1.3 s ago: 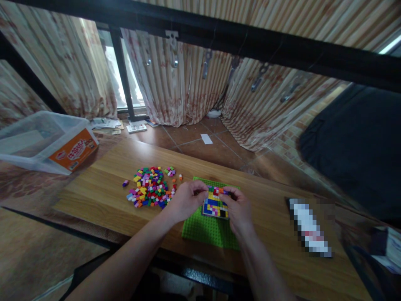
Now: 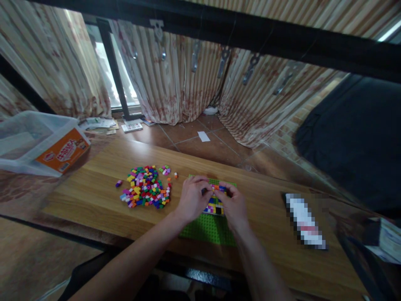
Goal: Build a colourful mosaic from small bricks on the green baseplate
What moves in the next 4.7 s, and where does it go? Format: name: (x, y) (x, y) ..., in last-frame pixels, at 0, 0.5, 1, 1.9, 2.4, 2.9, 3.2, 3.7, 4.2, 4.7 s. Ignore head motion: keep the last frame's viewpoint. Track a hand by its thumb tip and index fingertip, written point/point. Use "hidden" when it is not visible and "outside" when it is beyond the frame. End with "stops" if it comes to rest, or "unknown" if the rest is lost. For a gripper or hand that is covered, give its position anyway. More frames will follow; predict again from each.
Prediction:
small white and orange brick piece: (175, 175) (175, 175) (175, 175) (189, 180) (198, 183) (210, 190) (211, 191) (211, 193) hidden hidden
left hand: (211, 191)/(213, 194) (210, 192)/(212, 195) (205, 190)/(209, 192) (176, 177)/(176, 178) (201, 186)/(198, 185) (213, 192)/(210, 192) (214, 192)/(211, 192) (213, 195)/(210, 197) (205, 185)/(202, 188) (204, 187)/(201, 189)
right hand: (215, 189)/(219, 184) (215, 188)/(218, 183) (218, 188)/(220, 183) (221, 188)/(222, 185) (222, 187)/(222, 181) (210, 194)/(209, 190) (210, 194)/(208, 190) (210, 196)/(207, 194) (224, 189)/(218, 187) (216, 191)/(213, 191)

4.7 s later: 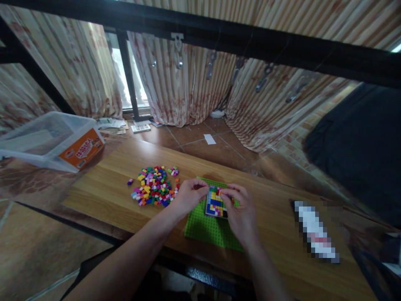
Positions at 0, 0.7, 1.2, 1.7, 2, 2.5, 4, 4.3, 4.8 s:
left hand: (212, 189)/(209, 191) (211, 191)/(209, 193) (210, 192)/(209, 194) (212, 195)/(213, 195) (215, 198)/(217, 200) (222, 198)/(222, 201) (220, 198)/(223, 199) (198, 185)/(201, 182) (178, 174)/(178, 173)
right hand: (224, 194)/(220, 193) (219, 193)/(219, 192) (219, 191)/(220, 191) (219, 190)/(220, 190) (231, 187)/(230, 187) (230, 189)/(229, 189) (224, 195)/(226, 187) (224, 195)/(226, 189) (227, 193)/(228, 189)

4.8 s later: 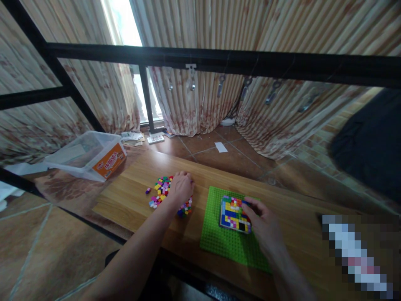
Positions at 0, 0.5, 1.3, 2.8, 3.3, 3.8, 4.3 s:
small lime green brick: hidden hidden hidden (251, 200) (234, 208) (237, 209) hidden
left hand: (192, 183)/(192, 182) (192, 196)/(193, 198) (230, 202)/(233, 198) (230, 203)/(232, 207) (232, 211)/(236, 214) (232, 215)/(238, 217) (231, 215)/(238, 219)
right hand: (242, 203)/(243, 200) (243, 203)/(243, 200) (234, 207)/(230, 201) (254, 202)/(251, 201) (238, 210)/(237, 209) stops

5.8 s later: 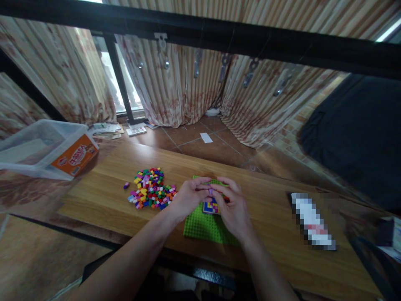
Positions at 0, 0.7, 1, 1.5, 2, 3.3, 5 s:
left hand: (216, 193)/(214, 183) (209, 197)/(217, 199) (209, 197)/(216, 200) (209, 197)/(218, 198) (209, 197)/(217, 197) (211, 198)/(219, 193) (150, 189)/(148, 189)
right hand: (214, 191)/(209, 187) (217, 192)/(215, 193) (217, 193)/(215, 193) (217, 192)/(215, 192) (216, 192)/(217, 189) stops

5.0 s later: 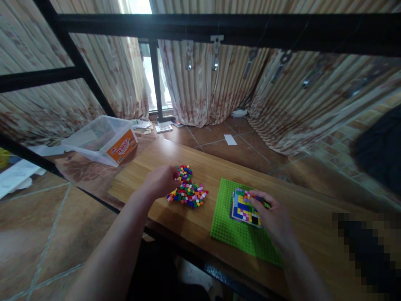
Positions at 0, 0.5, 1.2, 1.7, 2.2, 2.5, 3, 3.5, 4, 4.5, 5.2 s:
small yellow brick: hidden hidden (240, 198) (254, 196) (254, 196) (249, 198) hidden hidden hidden hidden hidden
left hand: (181, 184)/(179, 184) (175, 188)/(174, 188) (244, 203)/(241, 204) (256, 202)/(248, 203) (234, 198)/(239, 202) (234, 200)/(240, 205) (233, 205)/(245, 207) (235, 207)/(244, 213) (235, 208)/(245, 213) (236, 210)/(239, 209) (236, 207)/(238, 207)
right hand: (250, 197)/(248, 195) (249, 195)/(248, 193) (240, 203)/(237, 196) (256, 200)/(251, 197) (257, 199)/(253, 197) (251, 200)/(246, 199) (244, 201)/(238, 199) (244, 200)/(238, 199) (248, 201)/(243, 200) (248, 198)/(255, 189) (246, 197)/(251, 190)

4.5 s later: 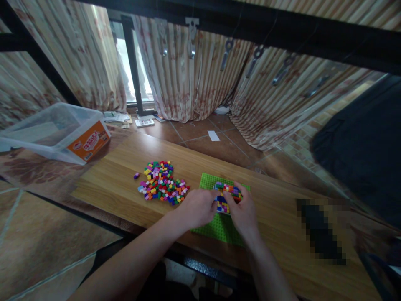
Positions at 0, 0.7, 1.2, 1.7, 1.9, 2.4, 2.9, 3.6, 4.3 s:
left hand: (216, 203)/(218, 203) (215, 201)/(218, 201) (212, 188)/(217, 190) (219, 188)/(221, 192) (220, 188)/(221, 192) (218, 189)/(222, 191) (219, 187)/(221, 192) (218, 189)/(217, 194) (219, 188)/(218, 193)
right hand: (227, 191)/(233, 183) (225, 190)/(230, 183) (229, 188)/(230, 183) (237, 186)/(233, 184) (236, 186)/(233, 184) (235, 186)/(232, 184) (234, 186)/(232, 184) (225, 186)/(228, 180) (225, 186)/(227, 180)

